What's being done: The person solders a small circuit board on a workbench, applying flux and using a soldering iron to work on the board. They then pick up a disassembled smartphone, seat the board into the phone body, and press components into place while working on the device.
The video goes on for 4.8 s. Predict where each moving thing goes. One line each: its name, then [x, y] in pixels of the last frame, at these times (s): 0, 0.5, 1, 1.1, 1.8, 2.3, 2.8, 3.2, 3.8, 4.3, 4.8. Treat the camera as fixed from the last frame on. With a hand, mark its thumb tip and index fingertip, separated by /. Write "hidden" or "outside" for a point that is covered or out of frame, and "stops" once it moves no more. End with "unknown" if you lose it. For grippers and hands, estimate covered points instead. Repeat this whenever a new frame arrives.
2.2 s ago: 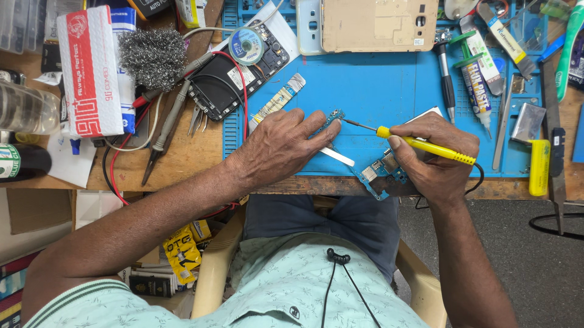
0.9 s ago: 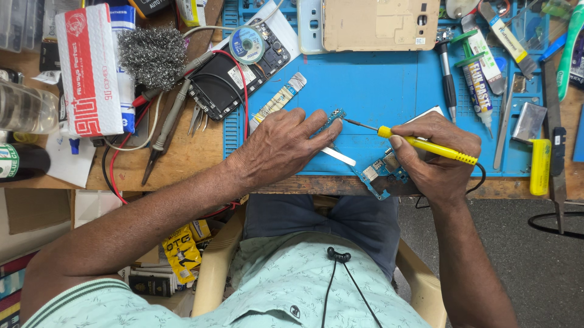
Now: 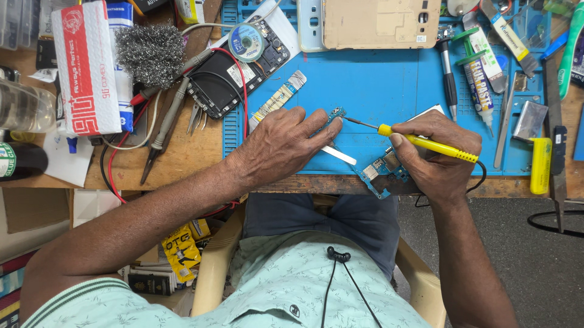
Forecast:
yellow soldering iron: [413, 140] [420, 137] [420, 137] [420, 137] [409, 161] [455, 196] outside outside outside hidden hidden
blue phone circuit board: [380, 169] [382, 169] [382, 168] [382, 168] [378, 168] [415, 193] [381, 162] [381, 154] [403, 150] [414, 146] [417, 126]
metal tweezers: [334, 153] [331, 154] [331, 154] [331, 154] [301, 90] [306, 92] [300, 98] stops
left hand: [319, 146]/[337, 121] [319, 145]/[331, 125] [317, 146]/[336, 123] [317, 146]/[336, 123] [311, 112]/[316, 89] [318, 127]/[327, 104] [314, 140]/[318, 121] [312, 137]/[313, 120] [318, 149]/[319, 131] [343, 152]/[345, 125] [341, 145]/[340, 117]
right hand: [394, 135]/[397, 132] [405, 131]/[408, 128] [404, 133]/[406, 129] [404, 133]/[407, 129] [365, 195]/[390, 150] [404, 211]/[435, 178] outside outside outside [554, 230]/[559, 228] [354, 144]/[358, 130]

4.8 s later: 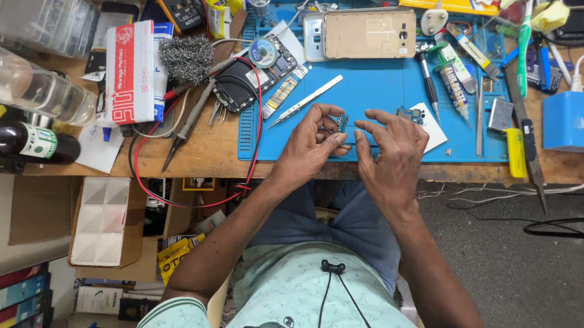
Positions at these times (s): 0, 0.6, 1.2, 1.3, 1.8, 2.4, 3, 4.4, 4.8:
blue phone circuit board: [409, 117] [410, 122] [410, 120] [411, 119] [411, 118] [417, 98] [385, 121] [392, 128] [393, 127]
left hand: [344, 136]/[342, 114] [343, 134]/[343, 114] [342, 134]/[343, 114] [342, 134]/[343, 114] [343, 133]/[343, 113] [337, 132]/[338, 123] [335, 156]/[334, 155] [336, 161]/[335, 160] [337, 161]/[334, 162]
right hand: [356, 134]/[359, 122] [348, 134]/[350, 125] [348, 134]/[350, 126] [349, 134]/[351, 125] [350, 135]/[351, 126] [393, 149]/[393, 137] [357, 161]/[355, 149] [349, 169]/[349, 153] [355, 158]/[350, 152]

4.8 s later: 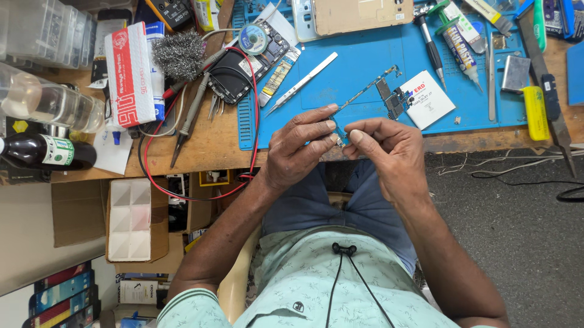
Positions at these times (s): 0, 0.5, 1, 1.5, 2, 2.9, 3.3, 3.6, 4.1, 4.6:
blue phone circuit board: [391, 97] [392, 97] [392, 98] [388, 91] [406, 85] [374, 49] [356, 55] [348, 77] [355, 78] [355, 78]
white charging cable: hidden hidden hidden hidden hidden hidden hidden [524, 169] [541, 175] [496, 260]
left hand: [336, 140]/[332, 141] [337, 141]/[334, 141] [341, 147]/[335, 148] [334, 137]/[328, 139] [316, 109]/[303, 106] [338, 134]/[335, 139] [327, 133]/[327, 138] [311, 130]/[313, 136] [302, 187]/[309, 183] [430, 230]/[433, 228]
right hand: [354, 135]/[349, 129] [353, 139]/[348, 133] [351, 139]/[348, 138] [381, 136]/[374, 124] [419, 89]/[438, 52] [391, 44]/[393, 5] [549, 140]/[550, 131] [529, 188]/[525, 180] [485, 184]/[483, 192] [550, 251]/[534, 237]

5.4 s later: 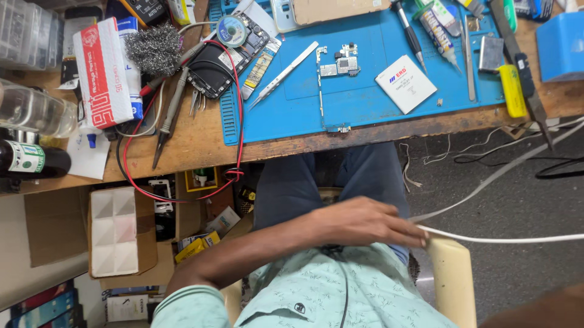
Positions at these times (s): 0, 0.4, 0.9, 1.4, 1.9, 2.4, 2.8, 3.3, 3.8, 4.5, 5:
blue phone circuit board: [338, 66] [338, 66] [338, 66] [338, 66] [338, 66] [338, 64] [339, 65] [349, 52] [373, 27] [346, 31] [339, 34]
black disassembled phone body: [225, 57] [225, 57] [225, 57] [225, 57] [225, 57] [225, 57] [236, 59] [271, 63] [307, 67] [319, 76] [318, 73]
blue solder wire spool: [231, 31] [231, 31] [231, 31] [240, 24] hidden hidden hidden hidden [210, 32] stops
white charging cable: [493, 240] [380, 155] [462, 192] [462, 192] [462, 192] [462, 192] [462, 192] hidden hidden hidden hidden
left hand: [390, 232]/[416, 237] [246, 95]/[241, 78] [204, 77]/[183, 42] [245, 36]/[233, 2] [254, 60]/[226, 28] [250, 72]/[216, 9] [262, 42]/[248, 22] unknown
right hand: [577, 202]/[570, 186] [366, 195]/[365, 185] [348, 138]/[353, 112] [358, 144]/[361, 119] [341, 127]/[343, 99] [338, 138]/[338, 112] [349, 138]/[341, 107] [358, 125]/[352, 89] [381, 123]/[378, 90] [371, 121]/[364, 97] [367, 119]/[357, 96]

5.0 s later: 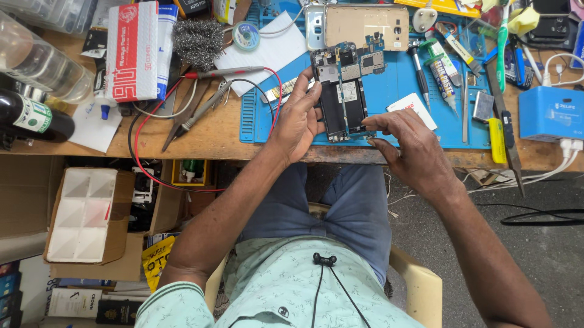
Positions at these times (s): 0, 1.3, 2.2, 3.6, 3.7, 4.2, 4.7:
blue phone circuit board: [360, 64] [379, 90] [380, 96] [363, 84] [362, 83] stops
black disassembled phone body: [340, 93] [369, 114] [361, 116] [358, 108] stops
left hand: [316, 85]/[323, 66] [353, 99]/[366, 96] [341, 93]/[344, 73] [342, 101]/[336, 70] stops
right hand: [373, 142]/[369, 119] [379, 138]/[393, 55] [376, 114]/[358, 67] [393, 124]/[399, 108] stops

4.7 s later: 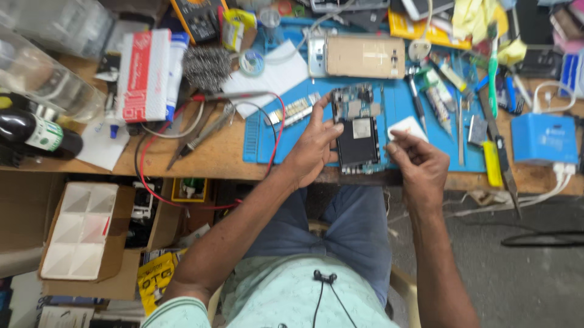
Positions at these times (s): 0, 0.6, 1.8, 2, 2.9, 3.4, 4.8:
blue phone circuit board: [358, 105] [357, 105] [358, 105] [357, 104] [357, 106] [390, 96] [356, 105]
left hand: [342, 125]/[335, 94] [341, 128]/[333, 95] [341, 119]/[337, 97] [342, 120]/[337, 98] [335, 109]/[345, 100] stops
right hand: [388, 147]/[394, 133] [382, 149]/[388, 135] [380, 148]/[386, 132] [382, 148]/[387, 132] [380, 152]/[387, 134] [406, 145]/[414, 130] [380, 147]/[386, 131]

